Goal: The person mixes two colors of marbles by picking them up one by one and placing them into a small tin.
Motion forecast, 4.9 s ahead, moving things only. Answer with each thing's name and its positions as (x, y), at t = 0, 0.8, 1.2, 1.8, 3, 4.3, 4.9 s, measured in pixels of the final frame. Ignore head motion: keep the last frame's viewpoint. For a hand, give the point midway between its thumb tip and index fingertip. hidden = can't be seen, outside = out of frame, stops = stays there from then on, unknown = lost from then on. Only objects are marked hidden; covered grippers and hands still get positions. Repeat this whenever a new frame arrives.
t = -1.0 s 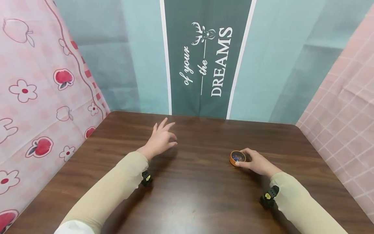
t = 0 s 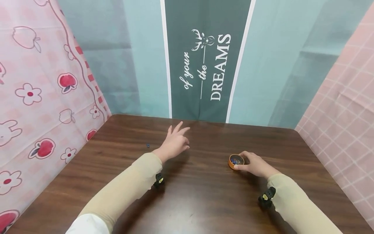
small blue marble: (188, 146) (203, 150) (210, 151) (226, 155) hidden hidden hidden
left hand: (191, 149) (208, 154) (214, 154) (230, 158) (205, 147) (171, 151) (158, 149)

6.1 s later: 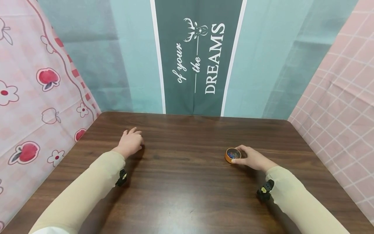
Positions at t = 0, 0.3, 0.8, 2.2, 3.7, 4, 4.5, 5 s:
small blue marble: (140, 145) (137, 148) (138, 153) (159, 147) (182, 144) (185, 145) (190, 146) (196, 146)
left hand: (143, 148) (137, 151) (140, 156) (163, 149) (186, 148) (190, 147) (194, 149) (201, 148)

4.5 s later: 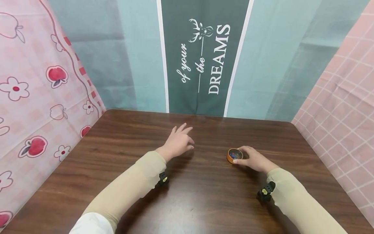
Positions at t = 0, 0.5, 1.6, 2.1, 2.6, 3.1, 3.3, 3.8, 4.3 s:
small blue marble: (193, 145) (199, 145) (220, 150) (229, 153) (233, 152) (233, 154) hidden hidden hidden
left hand: (197, 148) (204, 148) (225, 153) (234, 155) (237, 155) (236, 153) (232, 152) (220, 146) (199, 142)
right hand: (240, 157) (241, 157) (240, 158) (240, 157) (240, 157) (240, 156) (239, 157) (238, 154) (225, 143)

